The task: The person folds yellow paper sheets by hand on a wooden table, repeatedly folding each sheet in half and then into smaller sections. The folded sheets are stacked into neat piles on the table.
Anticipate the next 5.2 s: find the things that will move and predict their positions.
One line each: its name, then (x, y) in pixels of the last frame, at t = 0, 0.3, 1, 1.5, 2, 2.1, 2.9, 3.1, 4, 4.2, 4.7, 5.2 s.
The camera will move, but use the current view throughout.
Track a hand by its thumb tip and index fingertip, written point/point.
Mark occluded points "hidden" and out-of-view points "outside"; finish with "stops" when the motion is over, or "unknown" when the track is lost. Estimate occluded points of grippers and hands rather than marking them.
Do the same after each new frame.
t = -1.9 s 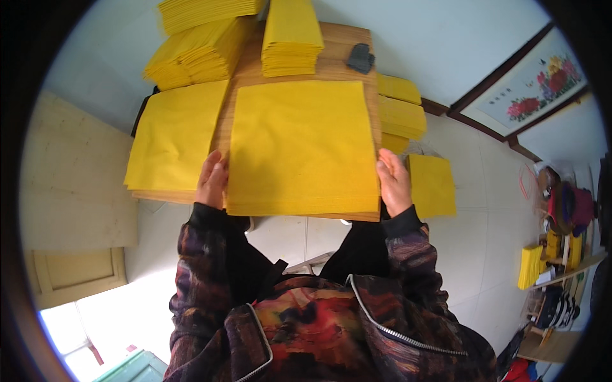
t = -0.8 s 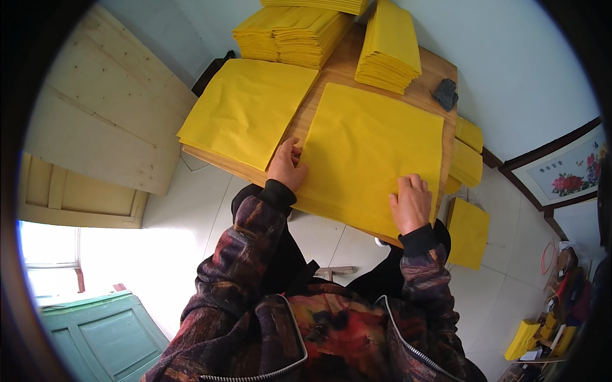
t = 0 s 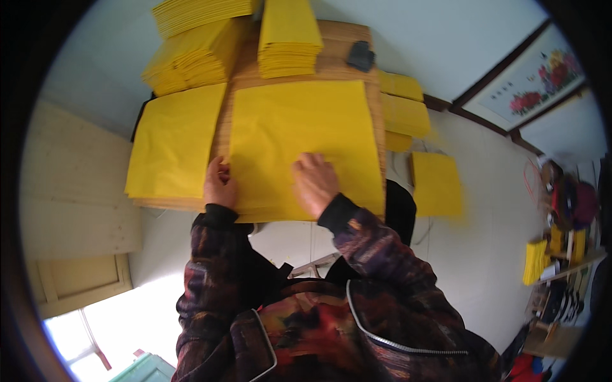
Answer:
left hand: (231, 177)/(223, 157) (229, 174)/(221, 157) (228, 175)/(221, 155) (235, 180)/(231, 160) (267, 206)/(259, 178) (241, 193)/(232, 171) (294, 224)/(294, 189) (294, 224)/(295, 192) (264, 222)/(267, 183) (253, 219)/(262, 190) (236, 211)/(246, 201) (237, 170)/(240, 169)
right hand: (296, 186)/(298, 171) (334, 176)/(336, 161) (343, 177)/(341, 166) (341, 178)/(337, 161) (353, 179)/(348, 162) (371, 173)/(368, 158) (317, 135)/(308, 121) (316, 144)/(309, 130) (359, 188)/(357, 169) (371, 196)/(366, 179) (389, 213)/(369, 191) (378, 181)/(374, 177)

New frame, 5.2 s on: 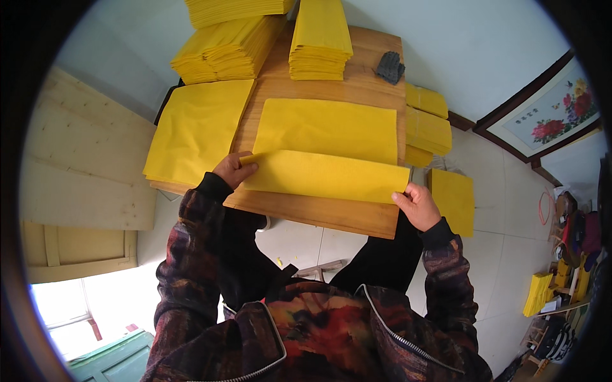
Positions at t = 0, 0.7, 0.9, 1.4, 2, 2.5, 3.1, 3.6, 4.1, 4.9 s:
left hand: (256, 167)/(259, 166) (256, 157)/(250, 158) (258, 156)/(250, 158) (263, 157)/(252, 155) (264, 157)/(253, 146) (264, 154)/(258, 152) (290, 156)/(285, 147) (279, 170)/(271, 145) (277, 171)/(271, 145) (277, 181)/(268, 155)
right hand: (393, 195)/(390, 190) (390, 177)/(394, 181) (392, 176)/(395, 179) (396, 173)/(400, 177) (394, 171)/(401, 174) (386, 169)/(390, 160) (370, 171)/(390, 166) (360, 173)/(377, 161) (297, 193)/(310, 159) (379, 182)/(391, 154)

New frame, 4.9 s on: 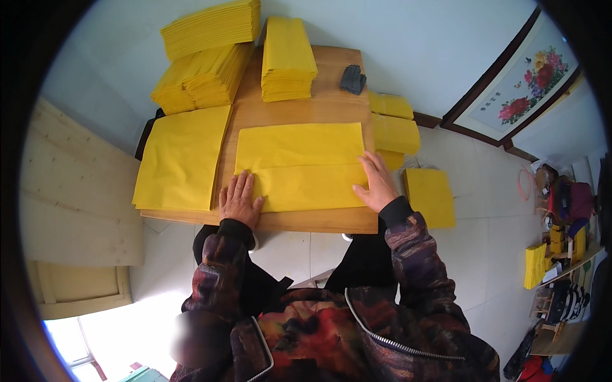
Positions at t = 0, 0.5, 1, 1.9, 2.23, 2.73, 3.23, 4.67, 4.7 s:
left hand: (261, 199)/(250, 175) (260, 203)/(257, 173) (259, 205)/(256, 184) (259, 195)/(255, 180) (260, 192)/(255, 177) (258, 191)/(256, 174) (251, 189)/(250, 174) (261, 199)/(246, 177) (261, 199)/(246, 177)
right hand: (355, 185)/(363, 158) (357, 197)/(356, 168) (356, 198)/(358, 176) (357, 186)/(362, 181) (358, 185)/(362, 178) (322, 197)/(319, 179) (312, 209)/(318, 178) (346, 190)/(358, 164) (344, 189)/(356, 162)

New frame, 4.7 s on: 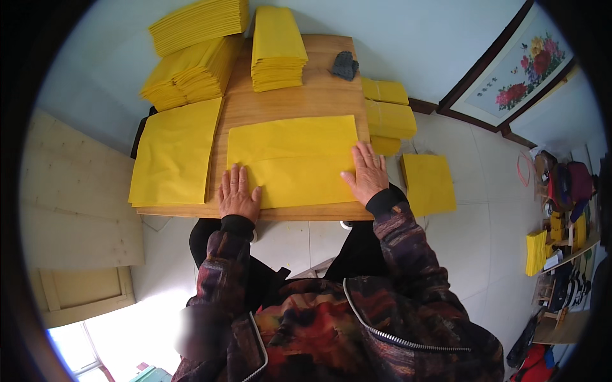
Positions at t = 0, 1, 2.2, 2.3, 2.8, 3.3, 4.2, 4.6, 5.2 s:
thin bunch of yellow paper sheets: (295, 161) (297, 172) (298, 171) (299, 172) (300, 177) (301, 188) (300, 172) stops
left hand: (256, 190)/(240, 168) (267, 217)/(267, 207) (295, 227)/(282, 191) (298, 230)/(286, 195) (248, 218)/(253, 194) (238, 221)/(245, 211) (238, 182)/(236, 180) (237, 182)/(226, 186) (237, 183)/(224, 173)
right hand: (339, 176)/(351, 149) (323, 201)/(333, 183) (343, 183)/(340, 166) (338, 185)/(334, 166) (347, 214)/(350, 180) (363, 222)/(355, 195) (361, 175)/(367, 171) (363, 178)/(375, 169) (360, 178)/(370, 168)

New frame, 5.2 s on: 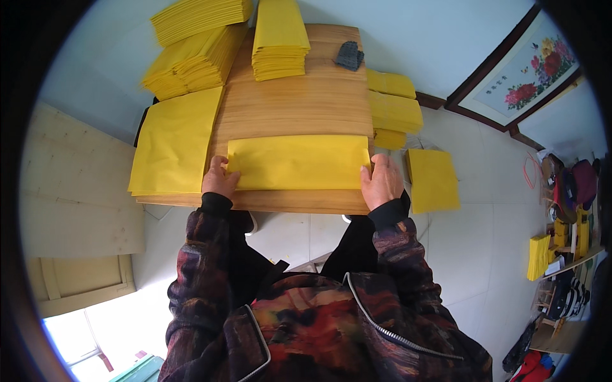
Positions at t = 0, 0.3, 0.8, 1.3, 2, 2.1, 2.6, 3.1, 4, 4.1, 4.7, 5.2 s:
left hand: (236, 173)/(224, 163) (239, 174)/(226, 161) (239, 173)/(227, 163) (234, 173)/(224, 165) (306, 192)/(292, 153) (304, 192)/(290, 153) (298, 186)/(288, 153) (293, 187)/(287, 154) (284, 183)/(281, 153) (284, 183)/(281, 152) (303, 168)/(290, 154) (299, 173)/(291, 153)
right hand: (362, 171)/(372, 161) (317, 176)/(320, 154) (324, 166)/(324, 151) (322, 166)/(326, 144) (311, 160)/(319, 141) (311, 156)/(317, 141) (311, 154)/(315, 142) (308, 156)/(314, 144) (291, 179)/(293, 158) (284, 184)/(288, 161) (288, 182)/(301, 154) (276, 200)/(278, 177)

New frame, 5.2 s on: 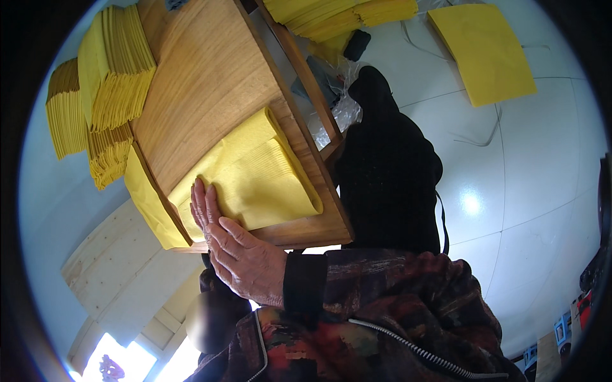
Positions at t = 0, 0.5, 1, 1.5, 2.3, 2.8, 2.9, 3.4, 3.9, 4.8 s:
left hand: (226, 217)/(210, 184) (222, 203)/(213, 185) (221, 209)/(210, 183) (251, 212)/(210, 178) (261, 204)/(215, 169) (202, 218)/(182, 212) (202, 220)/(189, 213) (202, 216)/(189, 210) (205, 213)/(192, 207) (208, 214)/(200, 205)
right hand: (221, 265)/(211, 235) (219, 241)/(207, 207) (218, 272)/(203, 247) (251, 229)/(246, 210) (319, 178)/(340, 176) (335, 163)/(348, 166) (335, 163)/(346, 167) (332, 165)/(341, 169) (324, 160)/(337, 165) (322, 146)/(310, 135)

